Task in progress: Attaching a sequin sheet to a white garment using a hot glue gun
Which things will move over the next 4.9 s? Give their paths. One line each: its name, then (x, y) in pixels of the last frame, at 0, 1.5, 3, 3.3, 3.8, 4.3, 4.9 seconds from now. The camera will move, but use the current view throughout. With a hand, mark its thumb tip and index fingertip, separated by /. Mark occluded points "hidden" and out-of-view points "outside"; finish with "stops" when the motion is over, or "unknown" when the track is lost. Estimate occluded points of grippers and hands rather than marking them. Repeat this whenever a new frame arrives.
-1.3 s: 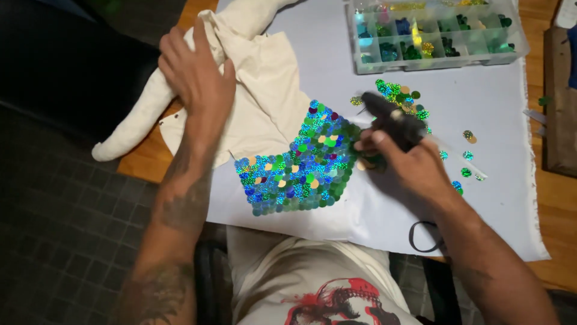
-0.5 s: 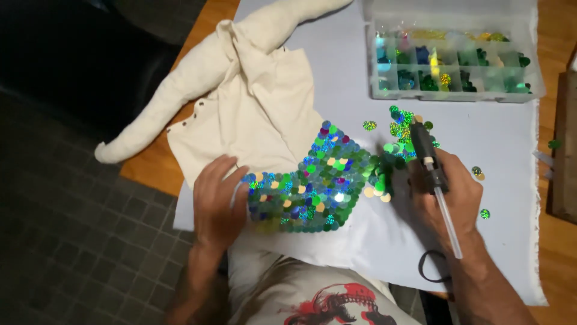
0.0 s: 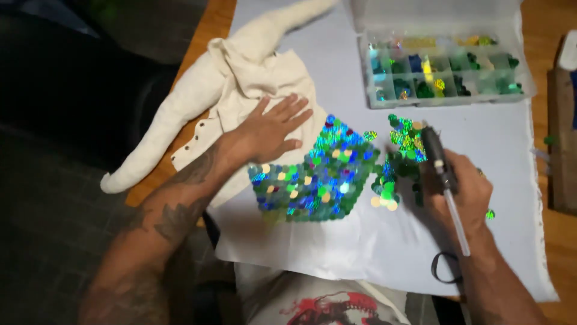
black hot glue gun: (437, 160) (476, 149) (405, 147) (355, 128) (339, 128) (335, 126) (340, 123)
white garment with sequined panel: (269, 121) (267, 107) stops
dark green sequin: hidden hidden (325, 156) (306, 121) (304, 129) (304, 130) (307, 132)
left hand: (300, 143)/(310, 112) (387, 179)/(389, 172) (320, 155)/(324, 155) (303, 129)/(304, 123) (298, 127)/(303, 125) (301, 129)/(302, 128) (301, 129)/(304, 130)
right hand: (428, 168)/(437, 155) (461, 150)/(465, 150) (385, 156)/(390, 190) (348, 137)/(360, 171) (332, 131)/(350, 166) (325, 129)/(347, 161) (331, 125)/(349, 158)

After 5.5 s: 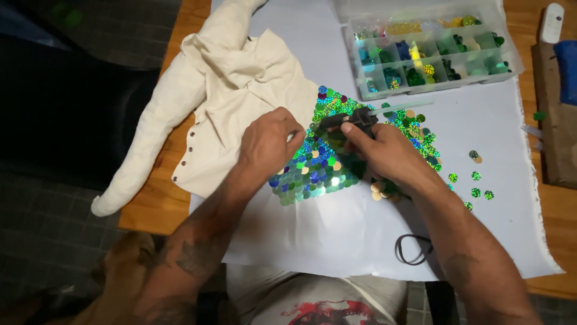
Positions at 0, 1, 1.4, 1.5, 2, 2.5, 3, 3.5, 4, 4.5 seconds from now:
black hot glue gun: (350, 122) (373, 108) (375, 109) (374, 107) (384, 104) (403, 94) (392, 98) (353, 124) (320, 124) (321, 125)
left hand: (301, 134)/(299, 135) (293, 146)/(303, 143) (293, 144)/(303, 142) (293, 143)/(303, 140) (280, 141)/(300, 139) (359, 185)/(359, 188) (376, 187)/(376, 190) (339, 163)/(341, 165) (285, 130)/(287, 125) (284, 132)/(287, 130)
right hand: (341, 125)/(358, 156) (365, 109)/(374, 151) (366, 109)/(364, 144) (370, 111)/(365, 143) (379, 107)/(378, 145) (400, 92)/(387, 126) (381, 103)/(383, 141) (350, 128)/(366, 160) (312, 129)/(332, 156) (315, 127)/(337, 155)

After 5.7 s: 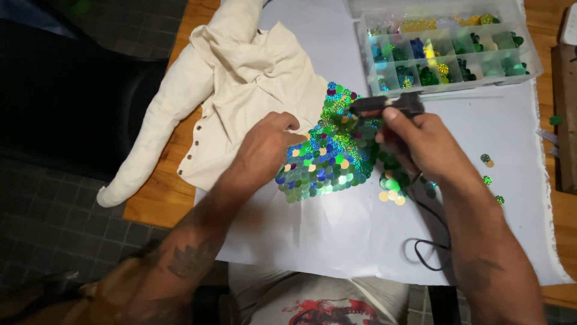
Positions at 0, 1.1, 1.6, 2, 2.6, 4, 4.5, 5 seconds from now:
black hot glue gun: (388, 107) outside (565, 75) (413, 103) (323, 126) (350, 113) (356, 111) (359, 110)
dark green sequin: hidden hidden hidden hidden (282, 132) hidden (298, 142) (297, 148)
left hand: (290, 145)/(301, 141) (378, 158)/(380, 150) (379, 156)/(383, 158) (373, 156)/(374, 159) (289, 128)/(290, 124) (296, 136)/(294, 138) (281, 138)/(293, 140) (285, 150)/(299, 143)
right hand: (382, 112)/(383, 147) outside/(544, 86) (575, 86)/(518, 92) (412, 114)/(399, 126) (319, 129)/(335, 156) (341, 117)/(363, 151) (348, 118)/(367, 148) (355, 118)/(363, 149)

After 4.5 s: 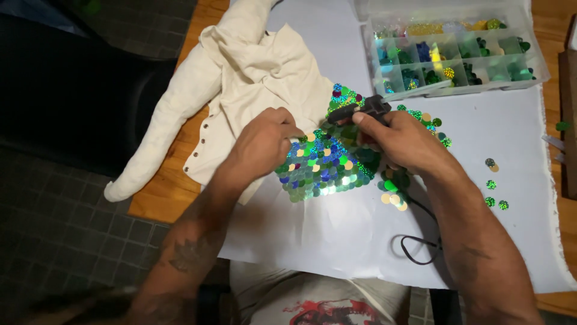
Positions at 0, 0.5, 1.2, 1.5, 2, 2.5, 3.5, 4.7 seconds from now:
black hot glue gun: (361, 111) (363, 110) (393, 108) (392, 114) (406, 107) (421, 107) (413, 108) (419, 109)
white garment with sequined panel: (273, 104) (273, 104) (273, 106) (262, 105) (265, 103) (264, 107) (269, 114) (264, 123)
dark green sequin: (302, 139) (301, 145) (298, 154) (298, 154) (298, 154) (298, 154) (298, 154) hidden
left hand: (285, 137)/(297, 140) (288, 149)/(303, 142) (233, 154)/(223, 147) (214, 124)/(210, 125) (295, 194)/(291, 183) (292, 187)/(275, 173) (294, 191)/(278, 187) (342, 169)/(348, 141)
right hand: (352, 117)/(370, 148) (359, 117)/(367, 149) (367, 130)/(368, 144) (374, 134)/(372, 137) (387, 131)/(379, 122) (401, 127)/(394, 123) (393, 134)/(388, 131) (394, 127)/(390, 125)

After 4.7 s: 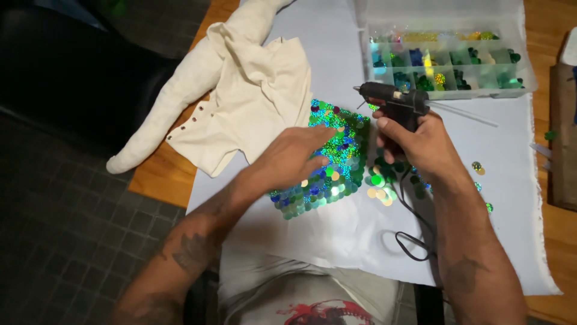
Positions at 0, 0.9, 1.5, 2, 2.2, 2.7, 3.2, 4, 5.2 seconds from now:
black hot glue gun: (397, 99) (388, 102) (432, 86) (432, 84) (434, 83) (433, 83) (433, 84) (499, 71) (489, 71)
left hand: (327, 158)/(335, 132) (325, 144)/(327, 151) (377, 284)/(365, 286) (373, 178)/(369, 175) (374, 178)/(368, 177) (376, 199)/(375, 191) (385, 194)/(380, 194) (374, 157)/(363, 164) (399, 177)/(401, 178)
right hand: (374, 115)/(371, 114) (369, 119)/(366, 119) (409, 104)/(403, 103) (410, 105)/(406, 100) (412, 105)/(407, 101) (408, 99)/(404, 96) (410, 104)/(406, 102) (463, 87)/(459, 82) (460, 89)/(462, 66)

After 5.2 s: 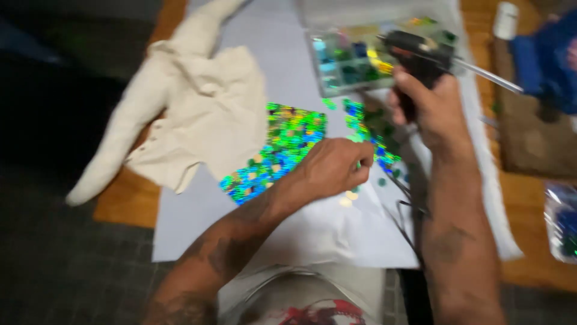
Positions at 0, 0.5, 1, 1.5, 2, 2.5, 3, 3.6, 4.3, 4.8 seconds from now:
black hot glue gun: (420, 56) (286, 137) (263, 153) (258, 149) (256, 149) (259, 148) (276, 141) (287, 129) (286, 134) (271, 143)
left hand: (360, 168)/(362, 168) (228, 160)/(231, 154) (224, 159)/(227, 158) (228, 162)/(232, 160) (218, 156)/(223, 152) (221, 161)/(226, 157) (239, 163)/(238, 168) (229, 172)/(244, 167) (211, 173)/(233, 162) (220, 165)/(223, 160)
right hand: (397, 76)/(397, 55) (279, 152)/(288, 166) (256, 157)/(282, 184) (250, 151)/(275, 175) (249, 152)/(271, 174) (252, 149)/(273, 174) (268, 143)/(290, 172) (289, 130)/(288, 158) (289, 134)/(286, 159) (264, 148)/(279, 173)

